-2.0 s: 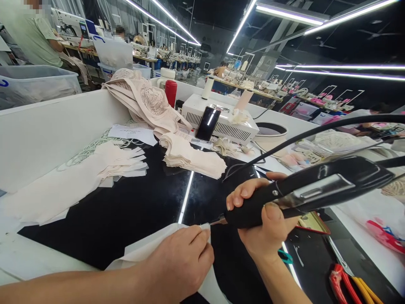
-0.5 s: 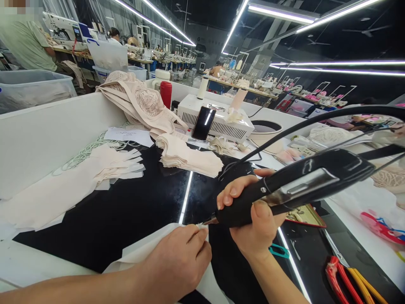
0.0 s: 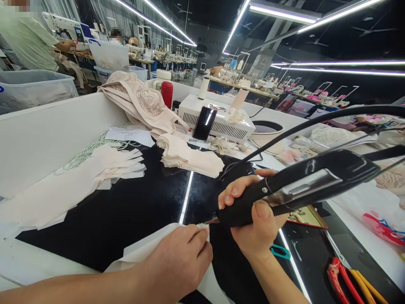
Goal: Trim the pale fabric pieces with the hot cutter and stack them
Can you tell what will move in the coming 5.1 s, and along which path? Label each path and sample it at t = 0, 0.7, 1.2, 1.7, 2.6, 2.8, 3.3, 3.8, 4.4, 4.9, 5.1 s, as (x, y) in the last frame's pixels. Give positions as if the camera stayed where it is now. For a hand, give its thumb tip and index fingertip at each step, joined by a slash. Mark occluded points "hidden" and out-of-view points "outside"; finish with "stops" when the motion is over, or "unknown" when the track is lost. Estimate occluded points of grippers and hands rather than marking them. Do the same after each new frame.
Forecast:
black handheld hot cutter: (295, 187) (329, 192) hidden (401, 276) (401, 267) (392, 261) (380, 256) (393, 267) (391, 264) (383, 253) (384, 252)
pale fabric piece: (153, 247) (189, 237) (162, 216) (160, 217) (166, 216) (167, 216) (165, 217) (164, 217) (165, 218) (164, 221) (164, 222)
left hand: (203, 247)/(205, 246) (185, 225)/(196, 227) (205, 247)/(209, 245) (212, 250)/(212, 253) (212, 250)/(213, 255) (214, 251)/(210, 256) (212, 247)/(209, 255) (209, 243)/(207, 255) (215, 254)/(211, 263) stops
right hand: (253, 197)/(258, 175) (265, 202)/(278, 179) outside/(350, 243) (309, 258)/(334, 231) (310, 261)/(327, 229) (305, 258)/(327, 227) (301, 256)/(314, 222) (301, 261)/(316, 225) (304, 261)/(317, 227) (301, 248)/(312, 217) (298, 247)/(316, 219)

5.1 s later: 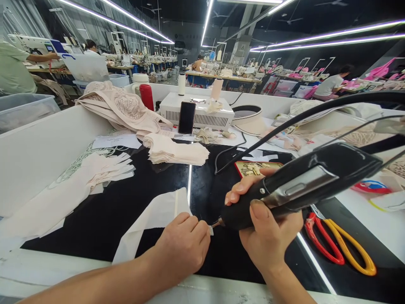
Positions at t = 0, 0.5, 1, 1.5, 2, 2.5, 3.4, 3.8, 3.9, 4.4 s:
black handheld hot cutter: (297, 183) (309, 189) (301, 192) (298, 196) (283, 203) (260, 175) (268, 183) (261, 189) (259, 188) (271, 196)
left hand: (206, 230)/(203, 238) (202, 229)/(206, 230) (200, 226)/(206, 229) (195, 223)/(198, 229) (192, 224)/(195, 233) stops
right hand: (247, 196)/(263, 174) (255, 199)/(268, 176) (248, 201)/(263, 179) (252, 204)/(266, 181) (257, 201)/(272, 179) (229, 181)/(243, 164) (241, 184)/(254, 168) (235, 195)/(247, 174) (232, 193)/(244, 174) (248, 198)/(260, 176)

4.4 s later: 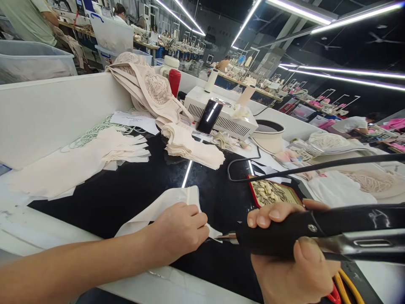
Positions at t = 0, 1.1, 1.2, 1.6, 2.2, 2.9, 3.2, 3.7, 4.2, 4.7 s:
black handheld hot cutter: (329, 235) (296, 181) (287, 178) (266, 168) (263, 171) (263, 171) (266, 180) (276, 187) (275, 188) (294, 195)
pale fabric piece: (164, 202) (174, 232) (174, 231) (171, 229) (170, 230) (170, 231) (170, 231) (169, 232) (170, 232) (164, 234)
left hand: (196, 224)/(195, 236) (186, 212)/(189, 208) (192, 211)/(199, 200) (187, 221)/(194, 203) (186, 221)/(197, 205) (187, 221)/(196, 205) (188, 221)/(199, 205) (186, 223)/(201, 204) (186, 218)/(197, 202) (169, 214)/(178, 225)
right hand: (299, 229)/(309, 206) (254, 178)/(270, 176) (252, 173)/(265, 172) (241, 167)/(247, 166) (235, 170)/(242, 169) (238, 170)/(241, 170) (236, 178)/(244, 170) (246, 187)/(246, 180) (242, 186)/(248, 180) (256, 190)/(265, 174)

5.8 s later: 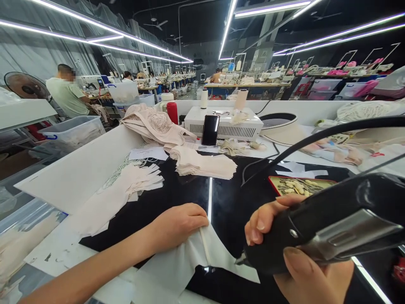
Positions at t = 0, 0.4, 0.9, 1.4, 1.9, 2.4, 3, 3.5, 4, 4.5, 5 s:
black handheld hot cutter: (326, 228) (281, 187) (254, 173) (255, 172) (267, 178) (289, 187) (271, 189) (266, 190) (304, 196) (346, 224) (347, 227)
pale fabric piece: (187, 258) (190, 258) (195, 260) (196, 261) (195, 262) (195, 264) (193, 262) (194, 258) (193, 260) (200, 247) (197, 243)
left hand: (198, 221)/(209, 228) (200, 225)/(211, 229) (201, 227)/(210, 233) (200, 227)/(211, 232) (200, 227)/(211, 231) (198, 230)/(217, 234) (200, 237)/(215, 243) (199, 237)/(214, 242) (198, 235)/(214, 240) (216, 245)/(226, 250) (210, 248)/(223, 257)
right hand: (279, 235)/(280, 206) (250, 190)/(259, 173) (228, 178)/(238, 164) (225, 176)/(238, 166) (232, 184)/(244, 171) (252, 191)/(261, 174) (240, 192)/(249, 175) (235, 193)/(242, 189) (257, 197)/(267, 183) (291, 225)/(294, 210) (294, 227)/(294, 217)

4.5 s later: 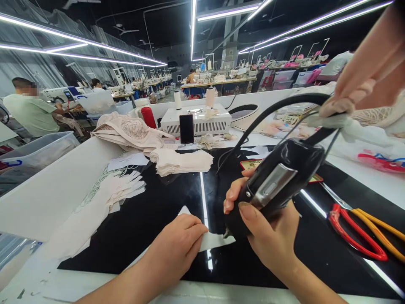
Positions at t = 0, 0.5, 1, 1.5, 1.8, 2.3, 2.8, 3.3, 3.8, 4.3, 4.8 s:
black handheld hot cutter: (273, 187) (273, 189) (252, 188) (269, 194) (262, 186) (251, 189) (251, 189) (256, 189) (251, 192) (245, 188) (239, 185)
pale fabric piece: (187, 241) (184, 238) (172, 232) stops
left hand: (202, 235)/(211, 238) (196, 239)/(209, 245) (194, 243)/(210, 245) (192, 246)/(211, 248) (189, 247)/(209, 248) (191, 248)/(209, 249) (190, 248)/(208, 249) (191, 250)/(208, 250) (188, 250)/(208, 250) (186, 248)/(209, 248) (189, 249)/(210, 248)
right hand: (238, 198)/(244, 186) (239, 199)/(245, 191) (224, 199)/(230, 184) (236, 209)/(238, 185) (232, 199)/(237, 184) (223, 201)/(228, 189) (222, 201)/(229, 188) (224, 204)/(230, 188) (218, 201)/(229, 189) (211, 196)/(222, 182) (206, 192)/(218, 177)

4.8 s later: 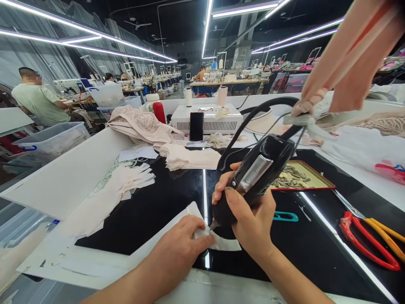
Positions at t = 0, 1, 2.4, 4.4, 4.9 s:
black handheld hot cutter: (252, 182) (265, 165) (297, 156) hidden hidden
pale fabric piece: (176, 223) (161, 246) (182, 196) hidden hidden
left hand: (195, 240)/(215, 241) (187, 209)/(197, 214) (186, 164)/(181, 175) (123, 180)/(119, 177) (121, 178)/(117, 176)
right hand: (220, 185)/(232, 172) (232, 179)/(244, 168) (184, 186)/(182, 178) unknown

